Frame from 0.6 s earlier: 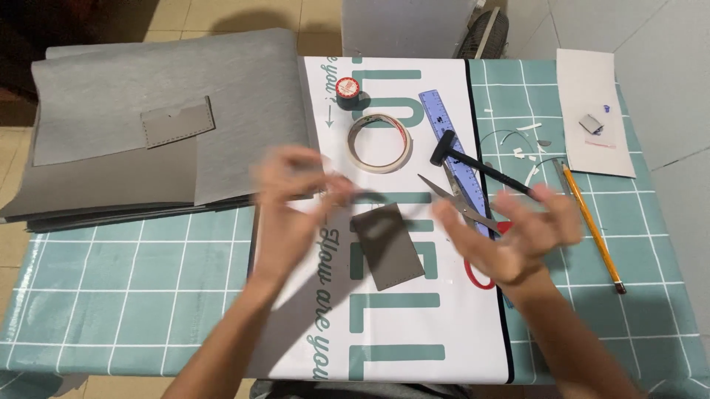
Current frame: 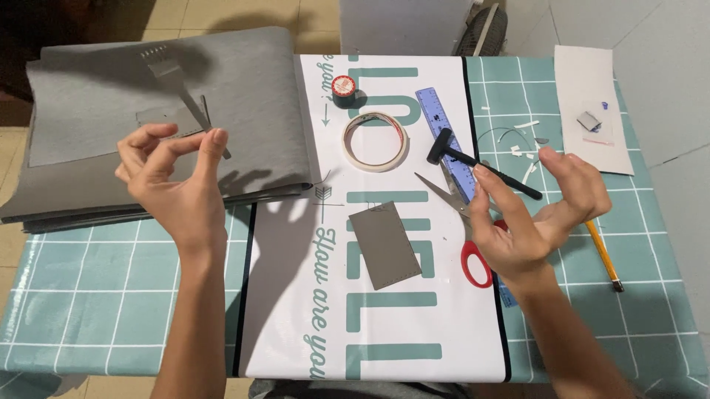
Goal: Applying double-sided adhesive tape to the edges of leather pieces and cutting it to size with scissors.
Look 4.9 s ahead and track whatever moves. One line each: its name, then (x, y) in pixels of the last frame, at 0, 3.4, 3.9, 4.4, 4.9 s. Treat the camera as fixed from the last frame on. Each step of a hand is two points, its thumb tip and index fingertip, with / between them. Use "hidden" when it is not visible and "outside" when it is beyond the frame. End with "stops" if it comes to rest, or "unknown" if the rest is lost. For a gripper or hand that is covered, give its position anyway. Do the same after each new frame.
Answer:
left hand: (219, 124)/(216, 140) (9, 267)/(10, 260) (379, 239)/(370, 204) (387, 214)/(388, 211) (381, 219)/(380, 193)
right hand: (490, 176)/(478, 169) (480, 172)/(471, 160) (447, 187)/(437, 178) (392, 229)/(392, 210) (406, 223)/(404, 202)

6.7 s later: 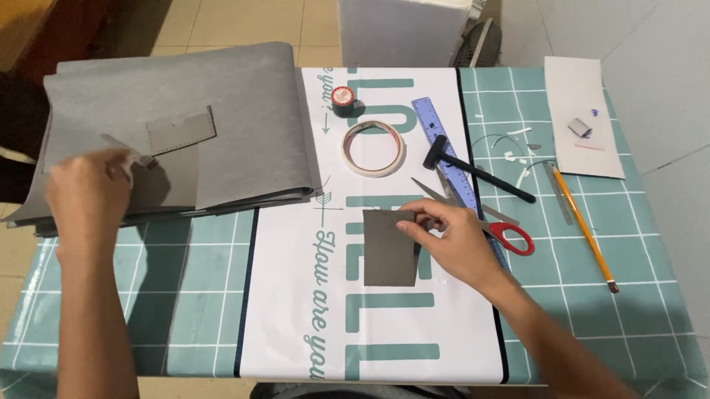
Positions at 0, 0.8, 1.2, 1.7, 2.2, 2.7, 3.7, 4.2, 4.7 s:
metal pronged stitching chisel: (133, 153) (217, 148) (414, 223) (416, 215) (536, 201) (552, 205) stops
left hand: (102, 169)/(126, 153) (232, 173)/(231, 162) (416, 240)/(409, 224) (413, 241)/(397, 229) (395, 242)/(387, 241) (392, 240)/(383, 237) (367, 241)/(373, 234) (368, 223)/(370, 206) (377, 220)/(376, 217)
right hand: (402, 226)/(400, 214) (397, 228)/(402, 192) (410, 218)/(406, 217) (420, 205)/(410, 205) (536, 176)/(530, 168) (547, 183)/(544, 171) (411, 240)/(404, 226) (412, 227)/(408, 220) (390, 214)/(387, 212)

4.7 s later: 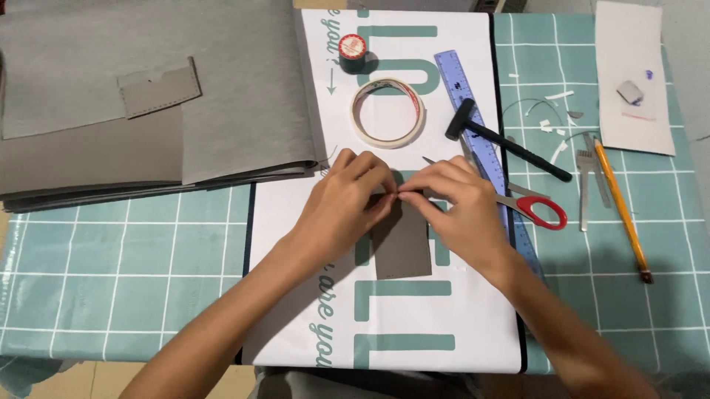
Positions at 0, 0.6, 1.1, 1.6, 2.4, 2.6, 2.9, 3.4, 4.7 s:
left hand: (386, 197)/(386, 195) (384, 194)/(381, 188) (391, 190)/(391, 180) (391, 194)/(398, 185) (388, 194)/(381, 184) (390, 196)/(379, 177) (387, 207)/(375, 176) (393, 215)/(375, 179) (385, 194)/(394, 186)
right hand: (402, 192)/(399, 189) (394, 192)/(395, 183) (396, 190)/(398, 181) (404, 184)/(408, 170) (388, 201)/(390, 186) (393, 191)/(394, 183) (401, 197)/(391, 195) (401, 195)/(395, 205) (397, 190)/(400, 195)

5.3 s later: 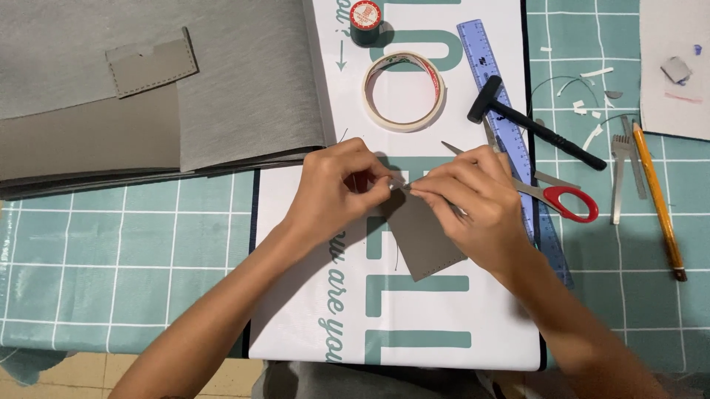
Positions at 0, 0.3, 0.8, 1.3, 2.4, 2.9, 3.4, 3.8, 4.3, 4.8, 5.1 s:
left hand: (390, 178)/(388, 182) (372, 175)/(368, 180) (372, 171)/(368, 174) (380, 176)/(378, 179) (398, 193)/(401, 185) (396, 190)/(405, 177) (394, 191)/(404, 172) (395, 189)/(402, 171) (377, 181)/(385, 173) (399, 194)/(402, 186) (397, 189)/(402, 184)
right hand: (418, 182)/(416, 186) (421, 190)/(421, 192) (418, 196)/(419, 195) (420, 195)/(422, 194) (416, 183)/(413, 180) (430, 187)/(422, 166) (414, 195)/(408, 191) (413, 195)/(409, 187) (407, 196)/(404, 191) (404, 197)/(402, 194) (408, 192)/(401, 191)

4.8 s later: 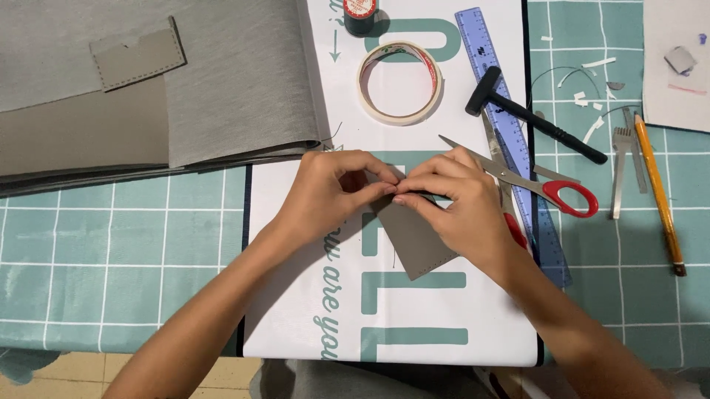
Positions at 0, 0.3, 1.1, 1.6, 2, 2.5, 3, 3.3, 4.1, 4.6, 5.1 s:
small gray leather rectangle: (418, 235) (417, 235) (432, 227) (427, 228) (428, 228) (428, 230) (427, 227) stops
left hand: (392, 190)/(396, 182) (391, 185)/(396, 180) (394, 189)/(404, 182) (396, 184)/(403, 166) (397, 187)/(402, 172) (395, 183)/(395, 165) (390, 180)/(389, 158) (391, 181)/(384, 161) (394, 185)/(399, 176) (392, 180)/(393, 175) (393, 190)/(393, 188)
right hand: (399, 193)/(396, 189) (402, 188)/(395, 186) (406, 178)/(413, 159) (406, 179)/(407, 158) (408, 180)/(403, 171) (408, 188)/(401, 173) (410, 182)/(403, 170) (409, 188)/(406, 160) (410, 183)/(406, 176) (409, 175)/(403, 176) (407, 173)/(403, 176)

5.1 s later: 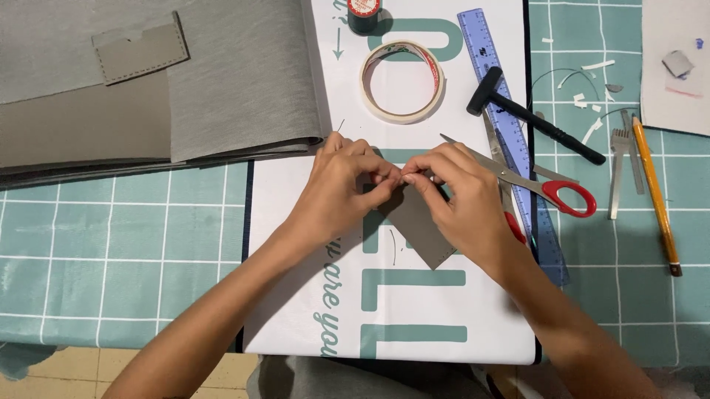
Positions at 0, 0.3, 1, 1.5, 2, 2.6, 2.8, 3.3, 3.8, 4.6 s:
left hand: (395, 188)/(395, 186) (393, 189)/(395, 186) (395, 188)/(395, 180) (398, 178)/(396, 174) (380, 169)/(376, 171) (377, 170)/(374, 176) (379, 166)/(375, 168) (369, 172)/(371, 169) (373, 175)/(377, 171) (383, 165)/(376, 172)
right hand: (409, 171)/(405, 174) (411, 172)/(406, 175) (406, 172)/(403, 174) (409, 170)/(405, 173) (413, 177)/(409, 180) (416, 194)/(410, 201) (420, 192)/(417, 196) (421, 183)/(423, 182) (407, 185)/(408, 180) (412, 185)/(408, 185)

